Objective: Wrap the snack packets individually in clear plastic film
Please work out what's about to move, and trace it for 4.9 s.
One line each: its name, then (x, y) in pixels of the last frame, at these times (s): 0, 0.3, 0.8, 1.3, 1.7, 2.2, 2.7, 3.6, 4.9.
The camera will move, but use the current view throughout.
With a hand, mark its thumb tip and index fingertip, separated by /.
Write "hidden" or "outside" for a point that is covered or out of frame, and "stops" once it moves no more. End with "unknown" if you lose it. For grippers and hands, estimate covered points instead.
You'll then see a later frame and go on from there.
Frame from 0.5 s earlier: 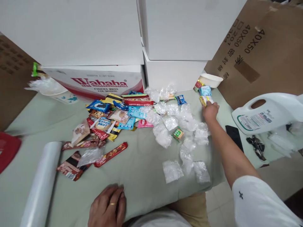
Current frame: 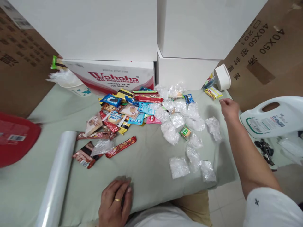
clear plastic film sheet: (179, 167) (179, 167) (179, 167) (179, 167) (167, 174) (170, 180) (173, 175) (154, 168) (157, 170)
crumpled clear film piece: (193, 158) (193, 158) (197, 150) (192, 137) stops
left hand: (128, 189)/(129, 185) (115, 196)/(121, 182) (109, 205)/(118, 205) (146, 193)/(155, 192) (170, 192)/(166, 183) (168, 183)/(165, 183) (173, 190)/(170, 185) (133, 178)/(133, 177) (134, 187)/(130, 182)
right hand: (220, 99)/(220, 102) (214, 154)/(210, 150) (206, 154)/(202, 151) (199, 148)/(200, 147) (174, 186)/(178, 183) (176, 197)/(177, 191) (180, 192)/(182, 187) (168, 187)/(158, 193) (190, 167)/(190, 163)

